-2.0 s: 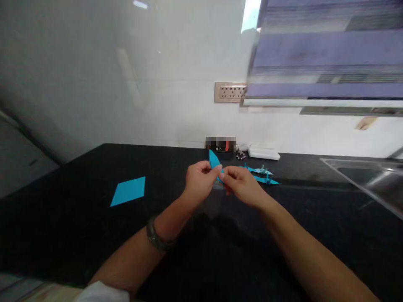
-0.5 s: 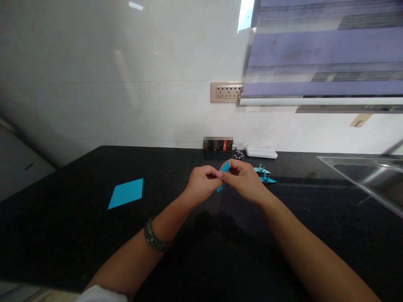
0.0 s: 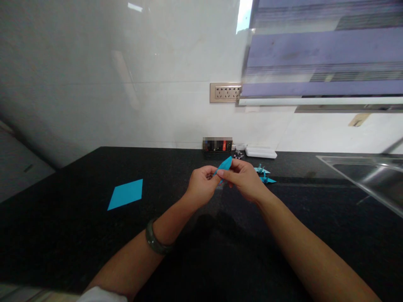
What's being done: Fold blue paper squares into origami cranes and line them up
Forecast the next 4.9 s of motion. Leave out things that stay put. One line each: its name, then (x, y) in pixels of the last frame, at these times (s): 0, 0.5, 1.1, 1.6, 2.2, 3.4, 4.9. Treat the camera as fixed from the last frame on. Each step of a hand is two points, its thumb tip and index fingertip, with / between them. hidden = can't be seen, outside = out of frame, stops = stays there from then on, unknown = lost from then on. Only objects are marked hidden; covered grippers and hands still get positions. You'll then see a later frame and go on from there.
partly folded blue origami paper: (224, 168) (227, 170) (228, 175) (223, 174) (226, 171) (229, 169) (225, 171)
left hand: (225, 174)/(224, 178) (227, 175)/(226, 180) (231, 177)/(229, 183) (225, 176)/(224, 182) (228, 179)/(224, 186) stops
right hand: (219, 172)/(222, 173) (222, 170)/(225, 175) (244, 150)/(244, 156) (225, 163)/(230, 177) (223, 165)/(225, 173) (225, 164)/(226, 172) (229, 160)/(234, 169)

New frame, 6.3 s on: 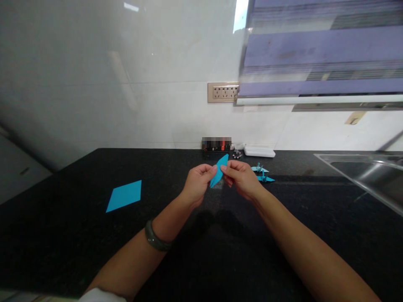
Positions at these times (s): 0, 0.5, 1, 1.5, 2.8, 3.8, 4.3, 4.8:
partly folded blue origami paper: (219, 170) (219, 170) (217, 166) (217, 166) (219, 168) (218, 163) (223, 162) (228, 165)
left hand: (218, 167)/(216, 175) (219, 170)/(215, 169) (219, 168)/(214, 169) (217, 168)/(212, 163) (215, 162)/(216, 161) (221, 169)/(219, 170) (225, 173)/(224, 178) (229, 179)/(227, 188)
right hand: (221, 166)/(227, 176) (222, 166)/(220, 170) (222, 166)/(223, 163) (220, 167)/(222, 165) (225, 172)/(222, 171) (221, 165)/(222, 168) (223, 163)/(228, 171) (222, 163)/(224, 173)

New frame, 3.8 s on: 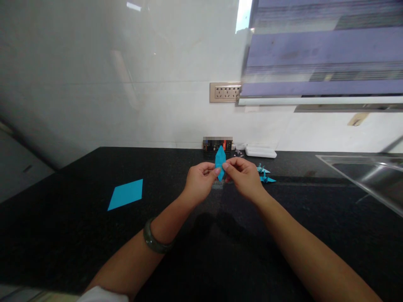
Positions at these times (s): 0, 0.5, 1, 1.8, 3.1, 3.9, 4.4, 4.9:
partly folded blue origami paper: (220, 164) (225, 162) (230, 166) (225, 163) (222, 170) (222, 177) (220, 176) (220, 171)
left hand: (223, 170)/(221, 171) (227, 173)/(226, 178) (231, 179)/(228, 188) (223, 168)/(222, 175) (222, 171)/(219, 167) (223, 169)/(221, 171) (222, 168)/(219, 170) (225, 169)/(223, 171)
right hand: (224, 165)/(224, 168) (225, 163)/(230, 171) (224, 164)/(226, 174) (225, 165)/(231, 174) (225, 171)/(225, 168) (226, 172)/(223, 172) (223, 169)/(222, 173) (225, 167)/(225, 170)

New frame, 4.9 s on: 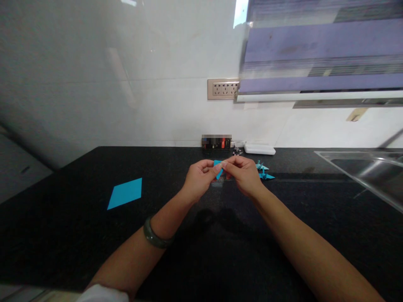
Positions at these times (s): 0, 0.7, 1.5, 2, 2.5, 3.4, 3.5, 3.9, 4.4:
partly folded blue origami paper: (218, 169) (220, 169) (220, 163) (220, 166) (219, 167) (209, 164) (209, 165) (211, 167) (214, 169)
left hand: (222, 167)/(221, 169) (227, 173)/(223, 181) (219, 166)/(218, 173) (217, 168)/(216, 174) (220, 168)/(217, 178) (206, 156)/(208, 163) (207, 157)/(209, 163) (210, 159)/(212, 165) (215, 162)/(211, 164)
right hand: (223, 164)/(223, 168) (222, 162)/(225, 171) (225, 160)/(227, 167) (224, 160)/(223, 171) (221, 163)/(221, 173) (215, 173)/(214, 173) (217, 168)/(214, 172) (214, 173)/(213, 175) (217, 170)/(216, 172)

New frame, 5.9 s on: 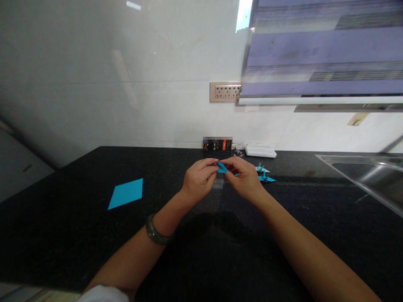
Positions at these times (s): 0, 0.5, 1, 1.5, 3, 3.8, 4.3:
partly folded blue origami paper: (222, 168) (221, 166) (220, 163) (219, 170) (216, 176) (219, 163) (218, 160)
left hand: (215, 173)/(222, 171) (217, 173)/(222, 171) (221, 171)/(216, 161) (222, 168)/(219, 174) (218, 163)/(216, 172) (219, 166)/(218, 170) (218, 164)/(217, 166)
right hand: (225, 170)/(219, 165) (224, 171)/(224, 171) (223, 170)/(224, 171) (222, 174)/(223, 178) (213, 184)/(217, 191) (219, 171)/(219, 181) (221, 168)/(221, 173)

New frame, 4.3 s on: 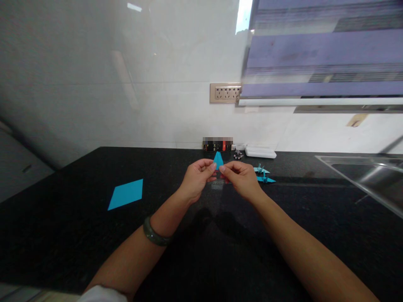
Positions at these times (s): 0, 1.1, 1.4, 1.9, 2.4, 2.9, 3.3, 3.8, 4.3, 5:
partly folded blue origami paper: (218, 161) (219, 161) (219, 162) (219, 167) (219, 168) stops
left hand: (218, 165)/(217, 166) (221, 169)/(213, 164) (221, 171)/(215, 165) (223, 174)/(219, 169) (223, 174)/(218, 170) (222, 175)/(219, 170) (222, 176)/(219, 173) (221, 171)/(218, 166) (223, 175)/(221, 176) (222, 173)/(219, 179)
right hand: (220, 169)/(221, 174) (222, 168)/(224, 163) (223, 167)/(225, 166) (223, 172)/(225, 171) (224, 174)/(223, 171) (224, 174)/(223, 171) (226, 175)/(225, 172) (226, 175)/(225, 174) (226, 169)/(221, 167) (223, 170)/(224, 177)

